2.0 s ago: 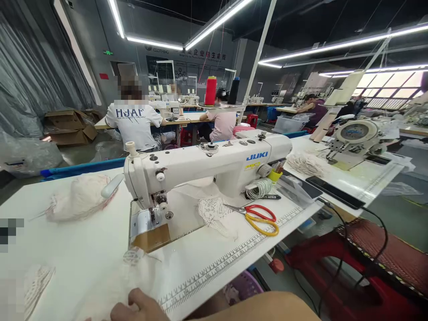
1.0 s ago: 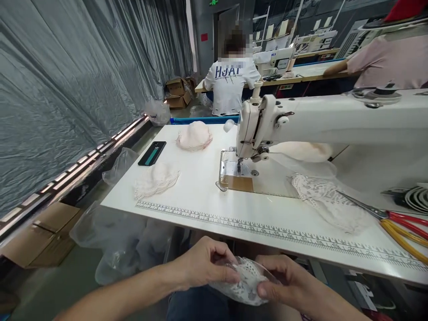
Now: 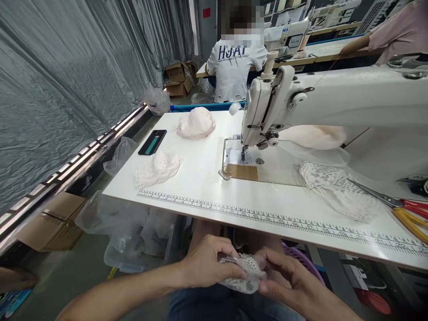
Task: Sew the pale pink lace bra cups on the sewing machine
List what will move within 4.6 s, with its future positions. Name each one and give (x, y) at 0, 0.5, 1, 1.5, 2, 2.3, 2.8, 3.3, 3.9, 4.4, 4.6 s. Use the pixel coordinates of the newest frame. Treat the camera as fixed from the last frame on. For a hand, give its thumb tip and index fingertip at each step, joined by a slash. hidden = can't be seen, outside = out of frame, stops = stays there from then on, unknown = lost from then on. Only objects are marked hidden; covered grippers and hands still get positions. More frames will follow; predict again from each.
pale pink lace bra cup: (243, 274) (246, 281) (246, 275) (240, 274) (245, 271) (245, 271) (249, 276) stops
left hand: (251, 279)/(241, 274) (251, 282)/(247, 266) (247, 273)/(244, 269) (245, 275)/(224, 260) (245, 280)/(239, 265) (247, 280)/(242, 273) (250, 280)/(243, 276) (250, 287)/(248, 272) (252, 277)/(249, 275) (253, 284)/(253, 277) (253, 285)/(255, 276)
right hand: (255, 282)/(257, 282) (250, 269)/(253, 286) (241, 271)/(250, 281) (258, 289)/(260, 292) (254, 280)/(259, 290) (255, 286)/(264, 291) (259, 283)/(268, 293) (251, 281)/(264, 292) (252, 280)/(262, 291) (250, 279)/(264, 290) (251, 279)/(265, 287)

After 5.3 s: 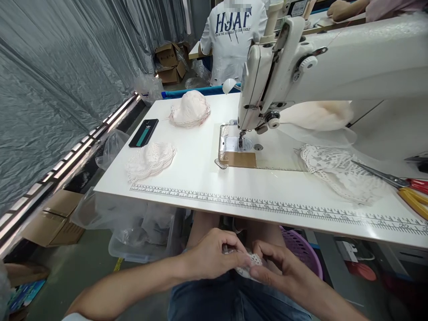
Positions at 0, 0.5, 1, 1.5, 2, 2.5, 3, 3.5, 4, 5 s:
pale pink lace bra cup: (249, 265) (246, 263) (247, 264) (245, 272) (229, 252) (218, 167) (222, 158) (214, 150) (218, 141) (217, 141)
pale pink lace bra cup: (340, 173) (340, 173) (340, 173) (340, 173) (340, 173) (340, 173) (340, 173) (340, 173) (340, 173) (273, 171)
left hand: (255, 261)/(250, 266) (244, 251)/(237, 256) (248, 252)/(240, 256) (247, 255)/(242, 262) (237, 233)/(231, 231) (236, 152)/(230, 152) (235, 136)/(231, 141) (240, 150)/(235, 150) (240, 145)/(243, 150) (240, 149)/(242, 153)
right hand: (248, 269)/(264, 275) (264, 274)/(266, 284) (260, 274)/(272, 288) (244, 260)/(259, 275) (240, 231)/(260, 249) (257, 150)/(252, 157) (253, 161)/(241, 159) (249, 160)/(239, 153) (249, 158)/(241, 152) (262, 156)/(255, 161)

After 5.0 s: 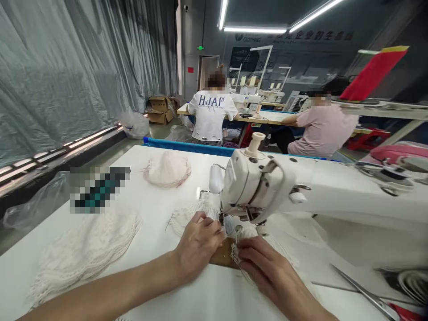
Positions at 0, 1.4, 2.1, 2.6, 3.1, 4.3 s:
pale pink lace bra cup: (251, 245) (255, 235) (256, 237) (255, 237) (255, 236) (259, 238)
right hand: (246, 257)/(238, 262) (235, 252)/(222, 244) (241, 240)/(228, 232) (240, 243)/(228, 234) (238, 242)/(227, 233) (236, 252)/(224, 243)

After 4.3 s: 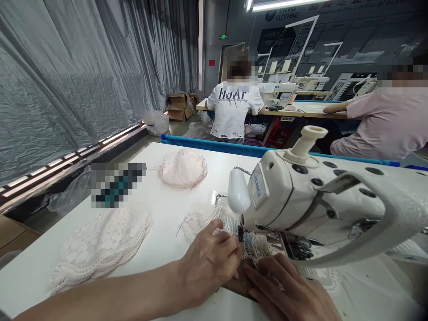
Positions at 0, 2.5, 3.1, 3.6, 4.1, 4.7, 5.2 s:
pale pink lace bra cup: (209, 223) (208, 237) (213, 236) (213, 231) (210, 226) (209, 226) (207, 221)
pale pink lace bra cup: (288, 257) (280, 250) (289, 257) (292, 260) (299, 267) (304, 268) (348, 279)
left hand: (241, 259)/(233, 259) (190, 264)/(202, 267) (211, 258)/(226, 254) (237, 261)/(242, 248) (235, 256)/(237, 258) (237, 255)/(241, 256) (240, 249)/(231, 249)
right hand: (258, 280)/(242, 265) (254, 287)/(237, 263) (258, 281)/(243, 269) (256, 285)/(241, 269) (259, 285)/(242, 266) (254, 289)/(243, 266) (257, 279)/(242, 259)

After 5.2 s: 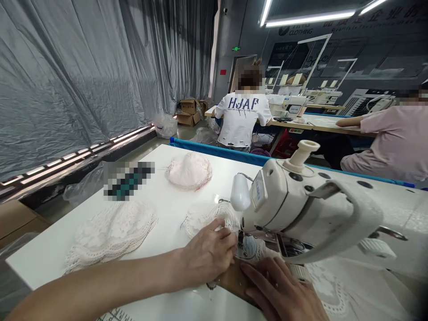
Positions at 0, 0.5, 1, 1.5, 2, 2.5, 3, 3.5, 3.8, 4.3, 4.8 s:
pale pink lace bra cup: (209, 222) (192, 226) (257, 309) (257, 274) (257, 259) (263, 262) (264, 260) (260, 249) (259, 251) (261, 252) (264, 251)
left hand: (239, 252)/(230, 251) (213, 242)/(226, 244) (216, 261)/(244, 264) (227, 261)/(232, 265) (230, 261)/(234, 265) (233, 264)/(239, 269) (236, 267)/(243, 268) (234, 254)/(245, 251) (233, 256)/(244, 251) (230, 252)/(240, 250) (223, 245)/(238, 246)
right hand: (254, 282)/(240, 262) (276, 283)/(274, 273) (268, 283)/(260, 273) (269, 272)/(247, 248) (251, 301)/(245, 273) (260, 303)/(243, 291) (252, 307)/(245, 290) (244, 296)/(247, 253) (246, 297)/(248, 254) (247, 296)/(247, 263) (258, 267)/(251, 252)

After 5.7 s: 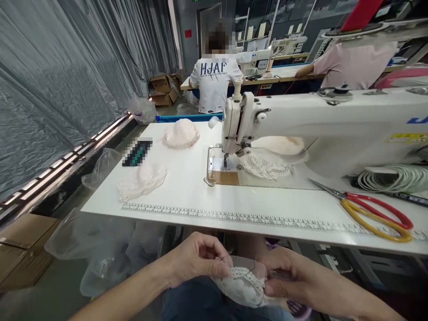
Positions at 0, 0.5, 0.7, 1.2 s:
pale pink lace bra cup: (242, 283) (238, 320) (245, 314) (246, 310)
left hand: (235, 275)/(225, 267) (235, 306)/(230, 298) outside/(240, 301) outside/(234, 318)
right hand: (260, 289)/(266, 299) outside outside (259, 314)/outside

